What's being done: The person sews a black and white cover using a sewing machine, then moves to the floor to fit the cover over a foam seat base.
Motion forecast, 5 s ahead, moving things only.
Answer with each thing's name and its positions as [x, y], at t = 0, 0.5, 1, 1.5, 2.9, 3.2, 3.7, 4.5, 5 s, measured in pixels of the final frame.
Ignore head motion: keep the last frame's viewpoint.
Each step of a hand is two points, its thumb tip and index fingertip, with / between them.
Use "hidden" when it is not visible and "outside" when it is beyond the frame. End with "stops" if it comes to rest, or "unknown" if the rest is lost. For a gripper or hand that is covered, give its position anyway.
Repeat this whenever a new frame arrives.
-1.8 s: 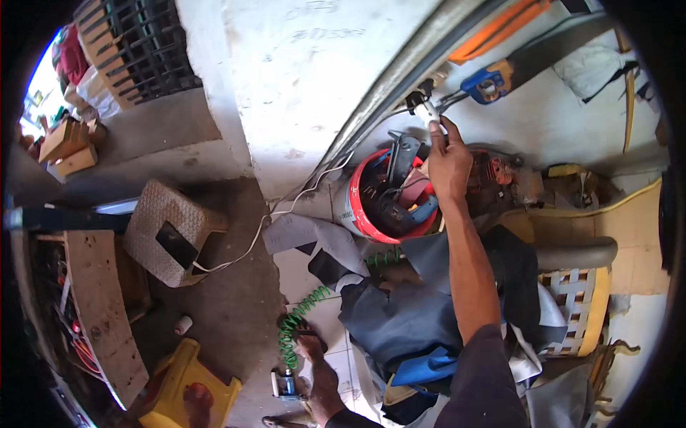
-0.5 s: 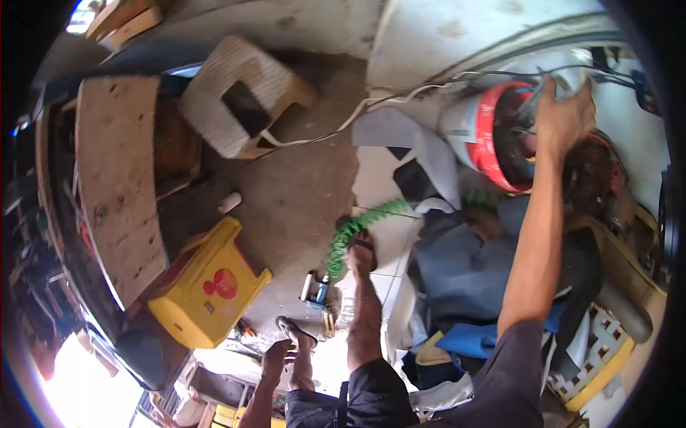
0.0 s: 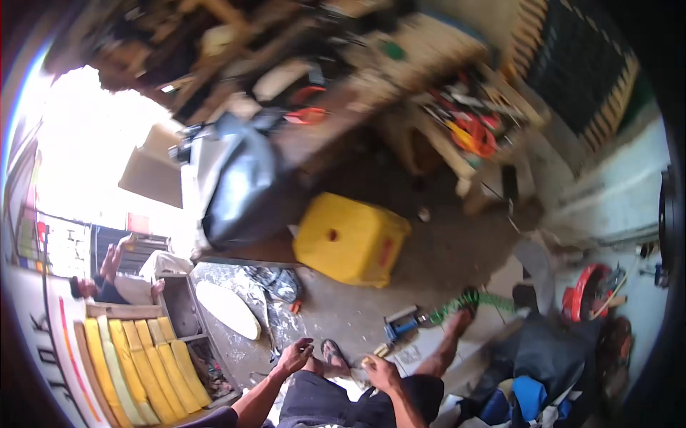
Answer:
white foam seat: [227, 308] [227, 308] [227, 308] [227, 308] [298, 330] [326, 322] [306, 328] [302, 328] [320, 317]
black ribbed plastic seat base: [275, 282] [275, 282] [275, 282] [265, 242] stops
dark vinyl scrap with pale strip: hidden [256, 360] [278, 354] [286, 299] [240, 294] stops
left hand: [315, 343]/[315, 338] [258, 399]/[263, 398] [289, 358]/[287, 359] [291, 305]/[285, 302] [267, 349]/[270, 354] [289, 365]/[289, 367] [277, 371]/[273, 370] [291, 344]/[279, 341] [285, 358]/[277, 357]
right hand: [366, 362]/[369, 354] [303, 204]/[330, 206] [300, 246]/[307, 234] [300, 265]/[294, 255] [318, 305]/[315, 294] [335, 284]/[338, 279] [320, 273]/[321, 266] [311, 315]/[303, 305] [345, 269]/[351, 261]

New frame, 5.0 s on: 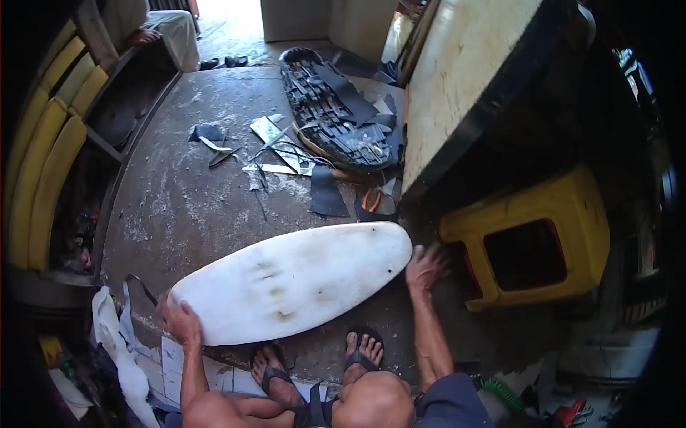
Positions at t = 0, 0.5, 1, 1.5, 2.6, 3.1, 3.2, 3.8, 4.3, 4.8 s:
white foam seat: [289, 282] [276, 270] [276, 270] [276, 270] [276, 270] [276, 270] [276, 270] hidden hidden hidden
black and white seat cover: [563, 69] [563, 69] [563, 69] [575, 100] [271, 322] [242, 246] [236, 275] [266, 286] [282, 288] [263, 273]
left hand: [182, 306]/[168, 293] [150, 302]/[136, 293] [151, 299]/[139, 286] [109, 349]/[116, 337] [154, 335]/[157, 333] [77, 298]/[85, 288] [88, 301]/[99, 287] [163, 318]/[173, 313] [183, 317]/[187, 326] [189, 240]/[195, 246]
right hand: [421, 249]/[437, 245] [416, 242]/[432, 232] [514, 262]/[516, 247] [620, 145]/[617, 139] [369, 301]/[386, 274] [416, 246]/[420, 226] [434, 249]/[435, 236] [377, 248]/[397, 225] [409, 251]/[421, 236] [349, 285]/[355, 282]

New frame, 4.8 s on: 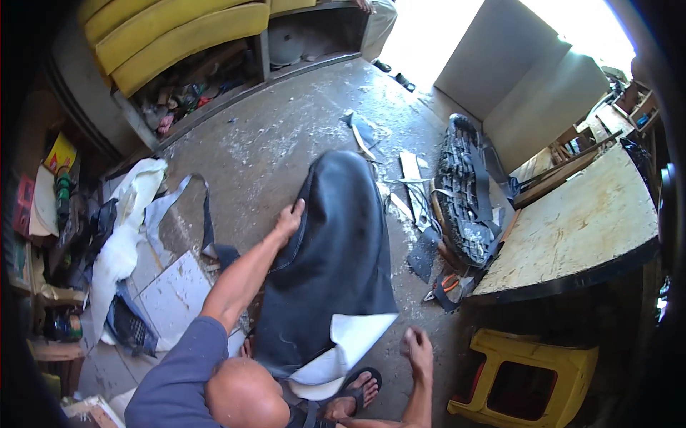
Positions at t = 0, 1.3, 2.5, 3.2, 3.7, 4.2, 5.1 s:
black and white seat cover: [327, 273] [356, 285] [357, 281] [353, 281] [351, 283] [350, 288] [347, 291]
left hand: [303, 201]/[297, 208] [314, 220]/[308, 228] [377, 186]/[373, 188] [378, 200]/[355, 201] [340, 234]/[323, 237] [334, 232]/[312, 236] [315, 234]/[308, 245]
right hand: [400, 338]/[401, 338] [403, 302]/[407, 302] [412, 201]/[406, 200] [387, 193]/[396, 189] [396, 257]/[406, 262] [406, 275]/[400, 287] [402, 283]/[399, 298]

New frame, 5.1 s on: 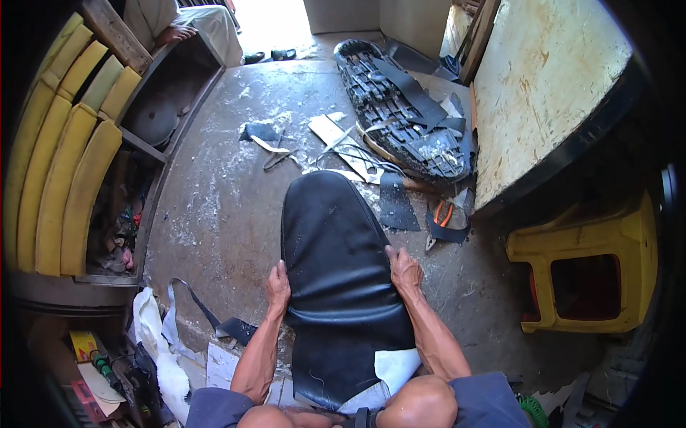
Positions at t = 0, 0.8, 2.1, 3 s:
black and white seat cover: [341, 291] [340, 283] [302, 307] [336, 285]
left hand: [279, 262]/[285, 272] [286, 184]/[286, 184] [229, 375]/[227, 372] [372, 221]/[382, 215]
right hand: [387, 246]/[398, 258] [400, 251]/[389, 240] [390, 247]/[403, 231] [400, 238]/[404, 226]

